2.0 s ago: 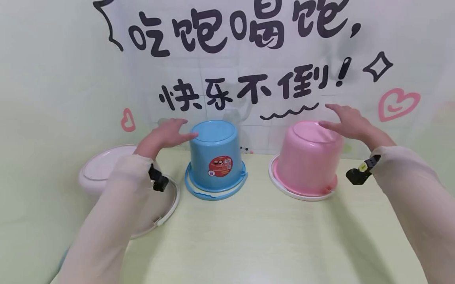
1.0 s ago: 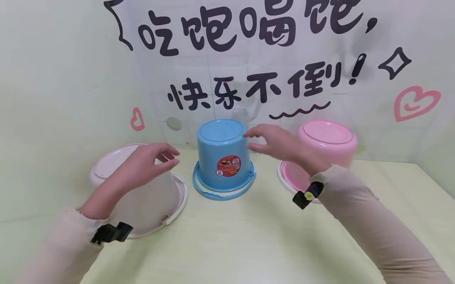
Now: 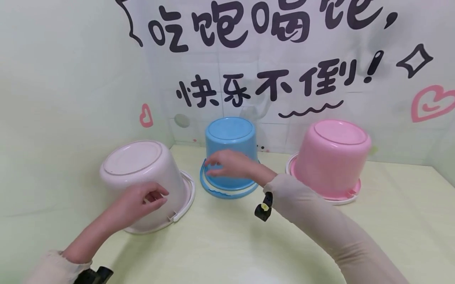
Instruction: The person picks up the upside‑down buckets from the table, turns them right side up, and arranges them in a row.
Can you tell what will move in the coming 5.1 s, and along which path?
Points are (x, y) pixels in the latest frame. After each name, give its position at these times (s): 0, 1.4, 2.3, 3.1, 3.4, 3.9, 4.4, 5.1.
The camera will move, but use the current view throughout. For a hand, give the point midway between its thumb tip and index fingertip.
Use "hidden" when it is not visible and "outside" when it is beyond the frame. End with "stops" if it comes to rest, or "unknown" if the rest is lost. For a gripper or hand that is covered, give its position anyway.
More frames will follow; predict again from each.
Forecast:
pale cream-pink bucket with white handle: (146, 187) (146, 187) (147, 184) (146, 182) (148, 178) (150, 171) (150, 163) (151, 150)
left hand: (160, 199) (148, 231) (142, 234) (143, 227) (141, 223) (139, 214) (131, 202) (127, 187)
right hand: (199, 170) (184, 188) (185, 196) (185, 196) (186, 193) (186, 189) (184, 183) (183, 172)

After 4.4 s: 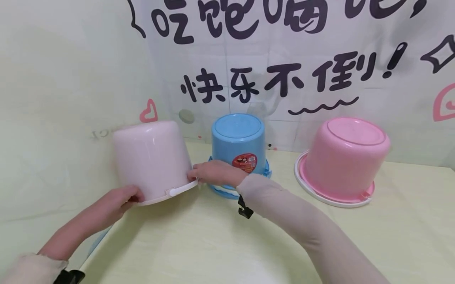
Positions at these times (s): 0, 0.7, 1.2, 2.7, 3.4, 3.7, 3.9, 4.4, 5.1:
pale cream-pink bucket with white handle: (154, 163) (154, 149) (157, 148) (151, 156) (152, 155) (154, 155) (154, 155) (153, 154) (161, 159)
left hand: (134, 204) (130, 188) (127, 176) (125, 128) (130, 116) (130, 113) (130, 113) (130, 113) (140, 117)
right hand: (188, 184) (188, 171) (188, 163) (186, 145) (188, 140) (189, 139) (190, 138) (189, 139) (197, 140)

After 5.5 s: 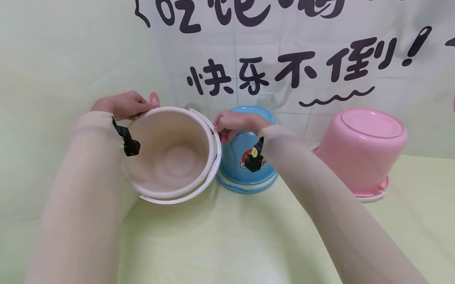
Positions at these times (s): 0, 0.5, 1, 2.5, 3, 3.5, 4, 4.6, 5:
pale cream-pink bucket with white handle: (171, 155) (171, 149) (168, 146) (170, 149) (172, 152) stops
left hand: (150, 113) (150, 109) (151, 107) (151, 116) (154, 117) (155, 116) (156, 115) (163, 106) (179, 97)
right hand: (207, 134) (207, 131) (205, 125) (203, 130) (201, 133) (200, 135) (197, 137) (202, 129) (212, 125)

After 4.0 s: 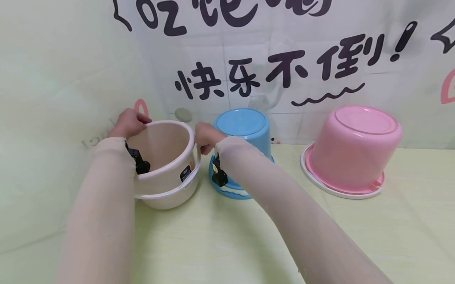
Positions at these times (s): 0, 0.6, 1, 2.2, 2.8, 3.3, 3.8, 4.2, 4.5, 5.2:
left hand: (143, 123) (150, 113) (167, 103) (231, 114) (235, 142) (237, 161) (239, 175) (241, 184) (242, 188) (243, 190)
right hand: (189, 143) (194, 135) (203, 131) (259, 128) (274, 140) (279, 153) (277, 158) (273, 158) (269, 156) (266, 158)

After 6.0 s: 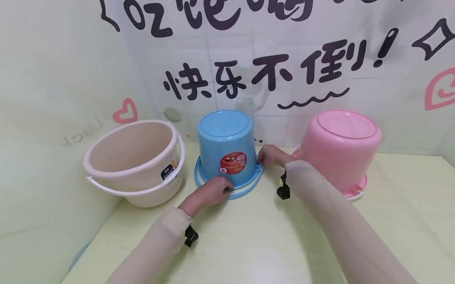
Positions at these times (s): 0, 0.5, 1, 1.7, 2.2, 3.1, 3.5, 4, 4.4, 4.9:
blue bucket with red sticker: (227, 151) (227, 151) (227, 151) (226, 150) (225, 149) (225, 146) (223, 144) (220, 139) stops
left hand: (227, 192) (226, 195) (224, 197) (221, 196) (221, 193) (222, 185) (220, 180) (220, 173) (217, 166) (213, 152)
right hand: (254, 163) (253, 164) (251, 164) (251, 164) (251, 164) (251, 163) (249, 155) (250, 146) (249, 135) (247, 121)

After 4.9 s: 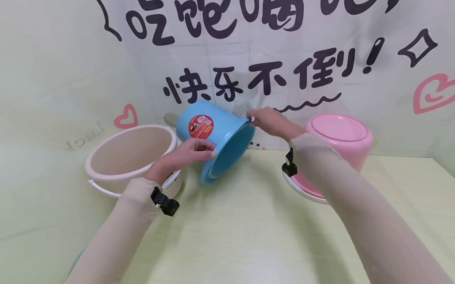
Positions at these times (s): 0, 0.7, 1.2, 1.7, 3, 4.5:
blue bucket with red sticker: (217, 140) (229, 143) (238, 144) (243, 145) (236, 147) (238, 154)
left hand: (210, 152) (208, 140) (206, 137) (204, 138) (192, 143) (196, 147)
right hand: (242, 124) (240, 111) (237, 107) (232, 106) (213, 110) (217, 117)

